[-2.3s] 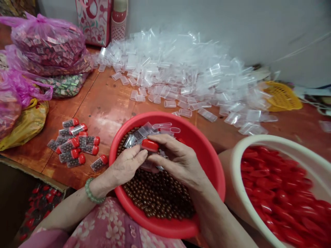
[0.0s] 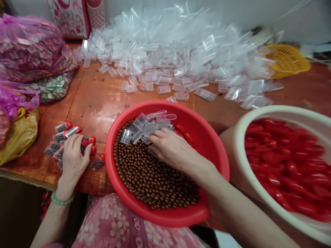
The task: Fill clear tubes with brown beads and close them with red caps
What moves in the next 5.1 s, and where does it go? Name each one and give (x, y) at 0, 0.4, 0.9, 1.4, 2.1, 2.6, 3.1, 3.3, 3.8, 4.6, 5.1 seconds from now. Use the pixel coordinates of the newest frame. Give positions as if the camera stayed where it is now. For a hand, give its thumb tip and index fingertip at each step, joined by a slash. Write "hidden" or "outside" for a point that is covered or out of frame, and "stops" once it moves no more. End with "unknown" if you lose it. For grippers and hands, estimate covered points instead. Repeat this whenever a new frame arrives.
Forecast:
clear plastic tube: hidden (153, 156) (155, 163) (157, 171) (149, 174) (143, 176) (146, 172) (147, 170) (144, 170) (148, 166) (150, 169)
left hand: (90, 145)/(86, 136) (131, 158)/(135, 152) (136, 157)/(133, 156) (136, 156)/(132, 153) (137, 157)/(133, 152) (132, 157)/(131, 157) (131, 156)/(132, 157) (131, 157)/(133, 157) (130, 159)/(133, 156) (159, 178)/(164, 164) (161, 184)/(164, 176)
right hand: (150, 146)/(149, 146) (150, 140)/(146, 141) (155, 164)/(152, 166) (166, 174)/(157, 174) (168, 180)/(164, 181) (150, 189)/(145, 183) (146, 184)/(137, 169) (146, 181)/(138, 168) (145, 174)/(135, 165) (154, 179)/(151, 173) (166, 228)/(190, 167)

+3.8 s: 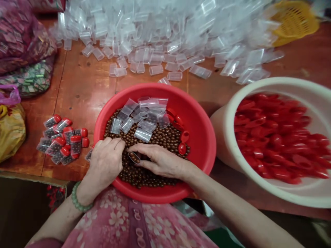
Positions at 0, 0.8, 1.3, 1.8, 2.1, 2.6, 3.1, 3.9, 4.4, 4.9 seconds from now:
clear plastic tube: (134, 157) (136, 153) (138, 156) (135, 157) (132, 164) (137, 153) (135, 154) (130, 162) (127, 162) (125, 153)
red plastic cap: hidden hidden hidden hidden (184, 138) (178, 142) (168, 148) hidden hidden (145, 130)
red plastic cap: hidden hidden hidden hidden (185, 165) (180, 149) (146, 157) (123, 137) (125, 137) (131, 139)
left hand: (121, 148)/(124, 145) (146, 164)/(152, 150) (148, 170)/(152, 161) (146, 168)/(149, 159) (145, 174)/(153, 165) (146, 163)/(149, 157) (154, 158)/(146, 151) (145, 166)/(142, 163) (139, 166)/(140, 164) (138, 154)/(136, 153)
right hand: (136, 160)/(127, 153) (142, 166)/(140, 159) (149, 210)/(168, 154) (163, 171)/(165, 139) (205, 134)/(196, 126) (183, 139)/(180, 141) (154, 150)/(159, 142) (142, 152)/(134, 150) (133, 138)/(130, 134) (134, 137)/(136, 123)

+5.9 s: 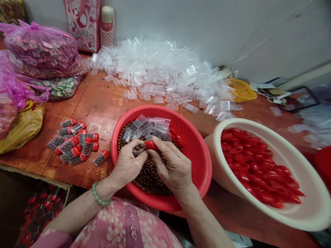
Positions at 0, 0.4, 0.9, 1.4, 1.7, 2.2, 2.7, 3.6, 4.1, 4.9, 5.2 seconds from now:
clear plastic tube: (139, 149) (140, 147) (153, 141) (156, 148) (154, 145) (152, 148) (148, 147) (149, 147) (153, 150) (148, 146) (148, 146)
red plastic cap: (151, 145) (167, 139) (178, 137) (180, 138) (180, 138) (168, 141) (163, 141) (171, 139) (171, 139) (153, 139) (152, 139)
left hand: (151, 153)/(150, 150) (148, 153)/(158, 141) (164, 152)/(171, 142) (169, 155)/(168, 149) (167, 155)/(166, 148) (164, 159)/(167, 151) (156, 155)/(159, 148) (159, 157)/(162, 149) (161, 158)/(163, 150) (160, 157)/(160, 153) (158, 155)/(153, 154)
right hand: (151, 151)/(149, 137) (168, 142)/(171, 130) (176, 143)/(179, 133) (178, 142)/(182, 133) (177, 142)/(179, 133) (168, 144)/(167, 135) (164, 144)/(163, 134) (172, 142)/(174, 133) (172, 143)/(173, 133) (156, 144)/(154, 133) (155, 143)/(152, 135)

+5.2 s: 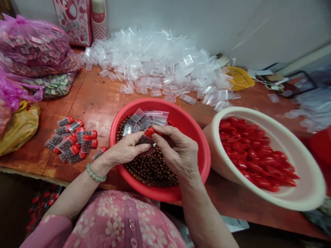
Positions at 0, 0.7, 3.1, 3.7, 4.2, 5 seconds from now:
clear plastic tube: hidden hidden (149, 136) (147, 146) (145, 157) (137, 146)
left hand: (157, 148)/(152, 148) (159, 146)/(154, 146) (88, 191)/(94, 188) (140, 157)/(139, 158) (144, 169)/(149, 149) (140, 152)/(142, 131)
right hand: (153, 137)/(150, 129) (140, 148)/(143, 127) (151, 143)/(153, 141) (146, 171)/(143, 161) (148, 169)/(136, 159) (139, 141)/(135, 136)

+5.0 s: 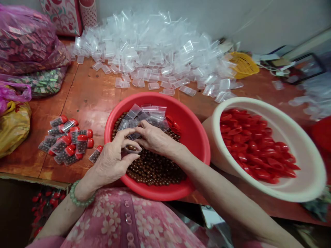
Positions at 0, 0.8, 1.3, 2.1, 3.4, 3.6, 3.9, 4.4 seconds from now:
clear plastic tube: (132, 147) (130, 150) (132, 145) (137, 142) (137, 140) (136, 140) (132, 141) (123, 127)
left hand: (135, 153)/(136, 130) (145, 161)/(142, 137) (140, 154)/(141, 136) (145, 151)/(147, 138) (149, 151)/(150, 135) (148, 151)/(148, 136) (140, 149)/(144, 136) (132, 128)/(129, 121)
right hand: (135, 140)/(131, 134) (134, 156)/(132, 150) (152, 147)/(152, 146) (145, 162)/(140, 160) (143, 155)/(141, 159) (146, 153)/(144, 155) (158, 140)/(157, 140) (149, 135)/(145, 132)

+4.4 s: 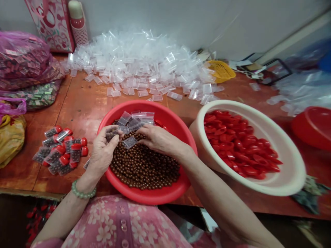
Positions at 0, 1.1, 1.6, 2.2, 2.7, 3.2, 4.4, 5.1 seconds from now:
clear plastic tube: (112, 134) (116, 135) (117, 135) (117, 137) stops
handful of red caps: hidden hidden hidden (191, 129) (162, 150) (157, 162) stops
left hand: (121, 136)/(118, 128) (125, 136)/(122, 128) (125, 136)/(123, 129) (126, 137)/(124, 131) (126, 138)/(125, 131) (127, 137)/(126, 131) (126, 140)/(127, 134) (131, 140)/(126, 134)

